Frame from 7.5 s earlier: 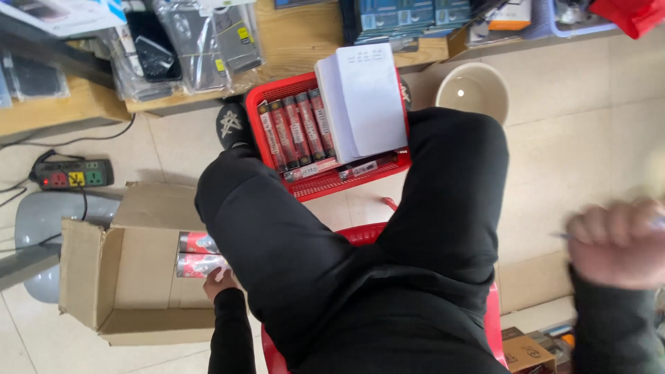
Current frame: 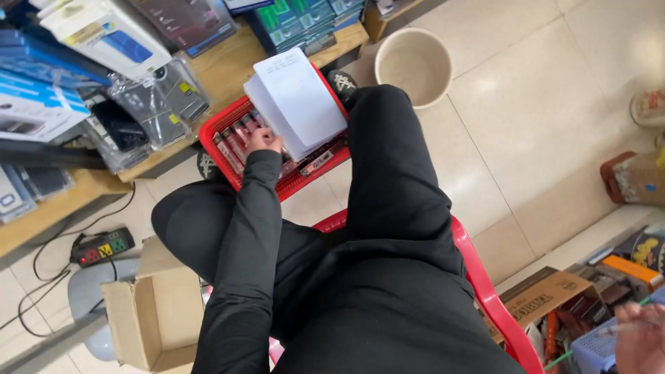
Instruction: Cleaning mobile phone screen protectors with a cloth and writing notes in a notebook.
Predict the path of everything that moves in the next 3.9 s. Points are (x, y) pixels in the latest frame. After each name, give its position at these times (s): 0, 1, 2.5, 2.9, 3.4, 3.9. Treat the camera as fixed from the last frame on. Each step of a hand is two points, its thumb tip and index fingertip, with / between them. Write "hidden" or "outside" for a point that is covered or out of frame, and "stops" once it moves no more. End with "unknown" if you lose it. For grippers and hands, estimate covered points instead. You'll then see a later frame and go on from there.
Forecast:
white lined notebook: (296, 103) (303, 115) (197, 70) (207, 70) (203, 71) (201, 72)
clear gray ballpoint pen: (628, 326) (307, 59) (272, 136) (274, 137) (277, 136) (283, 124)
left hand: (282, 140)/(270, 133) (299, 130)/(279, 133) (181, 94)/(183, 111) (187, 93)/(187, 107) (185, 94)/(186, 111) (182, 94)/(184, 102)
right hand: outside/(659, 310) (315, 36)/(314, 44) (237, 138)/(251, 138) (239, 135)/(252, 136) (241, 134)/(257, 135) (247, 128)/(256, 126)

